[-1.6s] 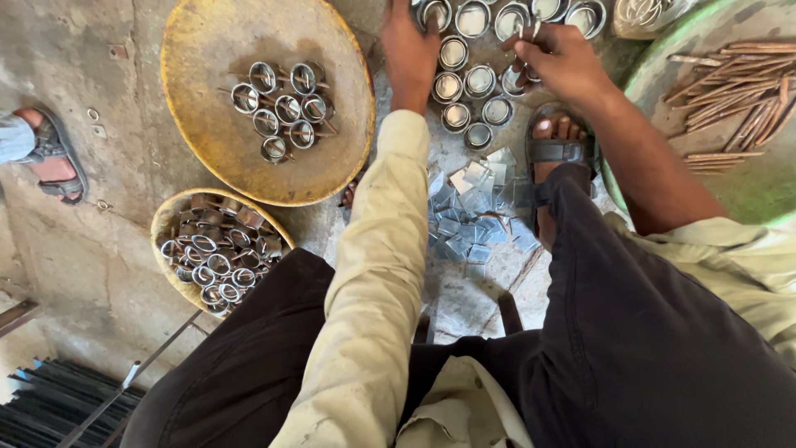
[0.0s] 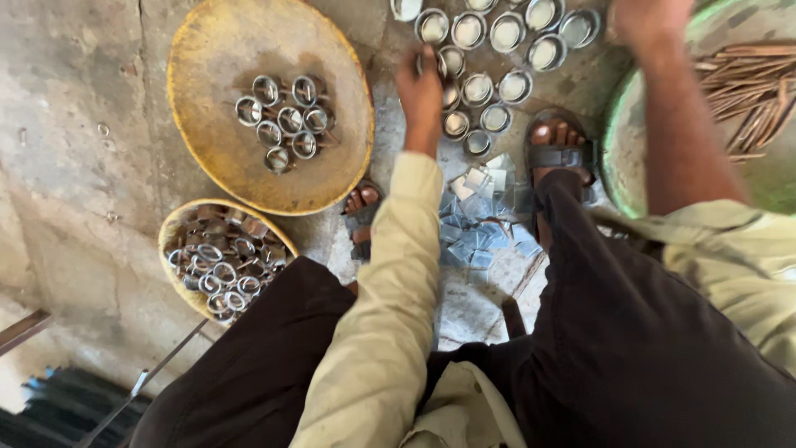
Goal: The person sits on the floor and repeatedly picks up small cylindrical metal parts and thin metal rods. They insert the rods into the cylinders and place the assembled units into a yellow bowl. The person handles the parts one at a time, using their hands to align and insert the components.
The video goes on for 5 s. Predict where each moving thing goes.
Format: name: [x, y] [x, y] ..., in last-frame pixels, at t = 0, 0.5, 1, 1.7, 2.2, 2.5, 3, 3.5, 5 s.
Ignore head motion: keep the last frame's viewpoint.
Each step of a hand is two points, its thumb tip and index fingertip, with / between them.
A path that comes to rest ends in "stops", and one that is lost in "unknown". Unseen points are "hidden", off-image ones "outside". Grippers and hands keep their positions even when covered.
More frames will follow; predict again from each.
metal cylinder cup: [478, 142] [478, 142] [478, 142] [478, 142] [478, 142] [478, 142] [478, 142] [478, 142] [444, 259]
left hand: [429, 45]/[426, 37] [420, 34]/[412, 12] [462, 78]/[459, 58] [457, 94]/[456, 79] [416, 87]/[410, 73] [423, 85]/[417, 72] [620, 349]/[689, 369] [646, 272]/[763, 297] [473, 316]/[417, 230]

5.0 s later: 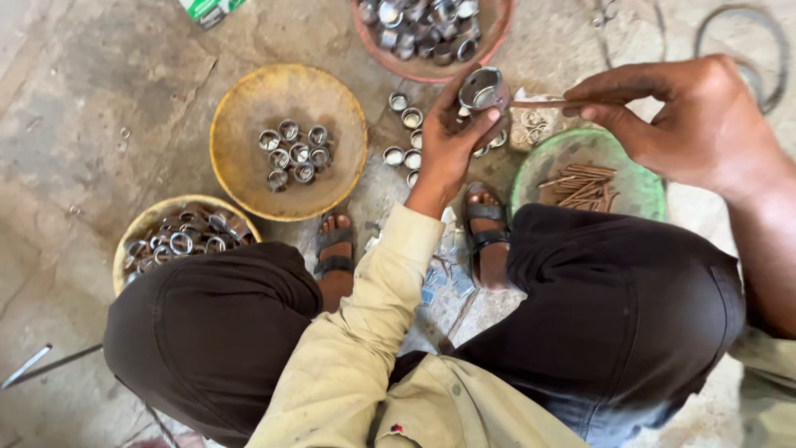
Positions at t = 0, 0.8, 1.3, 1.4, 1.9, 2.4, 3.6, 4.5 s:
metal cylinder cup: [483, 91] [430, 55] [352, 55] [346, 57] [339, 50] [316, 71] [298, 63] [321, 72]
thin copper-colored rod: [547, 105] outside [402, 57] [392, 65] [373, 74] [344, 94] [321, 94] [333, 94]
left hand: [496, 113]/[477, 65] [450, 73]/[400, 24] [351, 86]/[305, 13] [347, 78]/[295, 29] [349, 79]/[283, 29] [296, 98]/[261, 55] [309, 94]/[250, 42] [335, 102]/[294, 51]
right hand: [592, 110]/[582, 98] outside [440, 68]/[434, 52] [433, 76]/[427, 60] [410, 81]/[401, 62] [350, 104]/[343, 88] [332, 107]/[330, 89] [349, 107]/[352, 102]

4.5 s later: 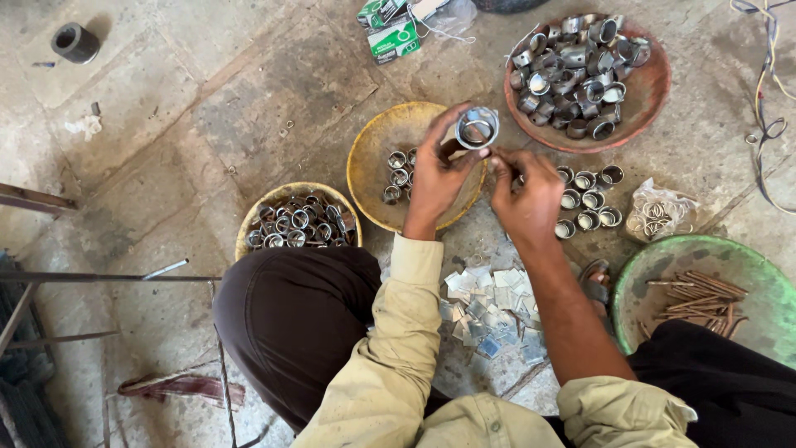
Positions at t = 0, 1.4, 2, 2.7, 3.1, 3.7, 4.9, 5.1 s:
metal cylinder cup: [475, 129] [383, 185] [398, 205] stops
metal cylinder cup: [514, 227] [514, 227] [502, 232] [510, 170] [503, 177] [505, 162] [519, 145] [512, 136]
thin copper-colored rod: hidden hidden hidden hidden hidden [543, 167] [521, 166] [514, 156]
left hand: [488, 154]/[474, 106] [405, 209]/[388, 186] [494, 247]/[499, 239] [502, 175]/[504, 156] [506, 188]/[502, 162] [510, 177]/[504, 151] [508, 160]/[515, 129] [509, 153]/[505, 111]
right hand: [499, 161]/[502, 158] [682, 261]/[727, 274] [630, 299]/[647, 311] [607, 270]/[621, 269] [606, 273]/[614, 271] [572, 160]/[581, 164] [525, 172]/[533, 178] [520, 173]/[518, 163]

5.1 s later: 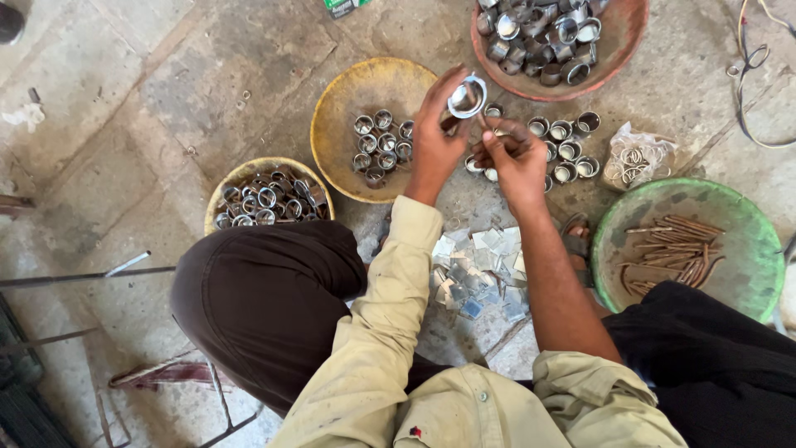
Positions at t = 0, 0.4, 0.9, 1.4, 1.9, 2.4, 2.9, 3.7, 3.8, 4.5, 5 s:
metal cylinder cup: [465, 98] [458, 99] [457, 102] [468, 109] [427, 150] [432, 148] [432, 148] hidden hidden hidden hidden
metal cylinder cup: [520, 196] [520, 196] [520, 196] [520, 196] [520, 196] [520, 196] [529, 212] [443, 100] [438, 95] [450, 92] [430, 89]
thin copper-colored rod: hidden hidden hidden hidden hidden hidden hidden [482, 102] [475, 105] [471, 112] [462, 104]
left hand: [472, 116]/[460, 68] [472, 117]/[455, 75] [470, 119]/[455, 77] [473, 131]/[465, 87] [433, 161]/[427, 138] [410, 162]/[420, 136] [517, 222]/[528, 213] [462, 110]/[443, 83] [459, 108]/[437, 80] [453, 104]/[449, 63] [446, 106]/[423, 66]
right hand: [488, 135]/[486, 124] [485, 129]/[480, 123] [482, 131]/[480, 123] [482, 129]/[489, 130] [540, 145]/[542, 139] [666, 236]/[713, 254] [651, 240]/[663, 245] [503, 114]/[501, 107] [495, 116]/[494, 110] [482, 124]/[475, 117] [475, 111]/[470, 104]

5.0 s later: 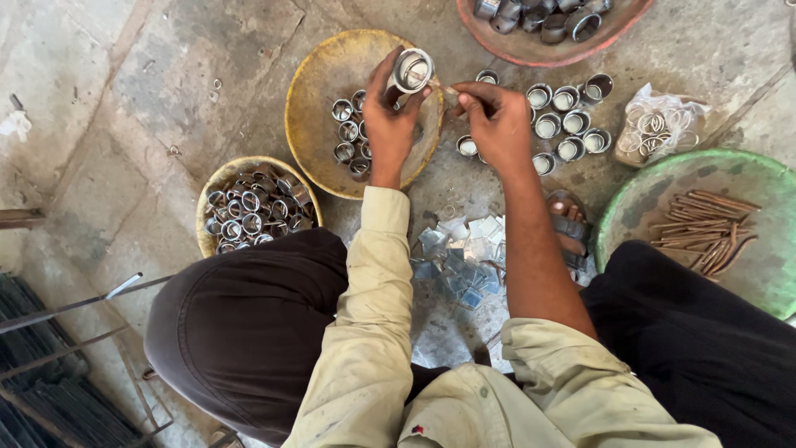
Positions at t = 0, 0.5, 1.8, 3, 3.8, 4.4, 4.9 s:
metal cylinder cup: [412, 72] [421, 75] [421, 85] [460, 96] [431, 80] [414, 80] [432, 83]
thin copper-colored rod: [448, 90] [448, 108] [515, 117] hidden hidden hidden hidden
thin copper-colored rod: hidden hidden hidden hidden [479, 96] [454, 105] [450, 102]
left hand: [430, 92]/[400, 49] [436, 98]/[414, 51] [436, 103]/[406, 65] [474, 117]/[457, 75] [444, 102]/[423, 64] [428, 100]/[402, 63] [425, 103]/[419, 61]
right hand: [463, 97]/[456, 88] [460, 111]/[453, 124] [524, 142]/[515, 153] [655, 231]/[692, 234] [510, 114]/[505, 106] [487, 118]/[485, 106] [467, 121]/[461, 124]

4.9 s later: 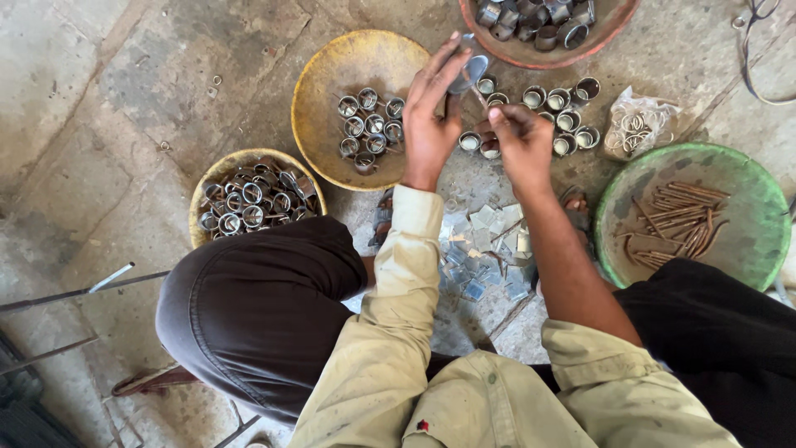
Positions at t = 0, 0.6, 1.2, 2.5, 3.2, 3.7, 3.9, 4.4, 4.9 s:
metal cylinder cup: [466, 72] [447, 76] [447, 74] [385, 165] hidden hidden hidden hidden hidden
metal cylinder cup: [490, 148] [490, 148] [490, 148] [490, 148] [490, 148] [491, 167] [493, 163] [485, 128] [512, 127]
thin copper-colored rod: [478, 93] [464, 96] [462, 88] hidden hidden hidden hidden hidden hidden
thin copper-colored rod: hidden hidden hidden hidden hidden hidden [614, 150] [516, 150] [526, 154]
left hand: [456, 93]/[460, 49] [459, 100]/[436, 55] [457, 98]/[435, 57] [399, 178]/[385, 172] [445, 166]/[432, 150] [489, 177]/[493, 172] [503, 176]/[496, 171] [499, 151]/[470, 119] [500, 161]/[516, 137]
right hand: [494, 112]/[487, 115] [481, 111]/[485, 111] [475, 106]/[484, 99] [499, 130]/[500, 133] [641, 232]/[660, 227] [678, 203]/[686, 203] [620, 161]/[620, 151] [532, 162]/[531, 156] [530, 157]/[540, 163]

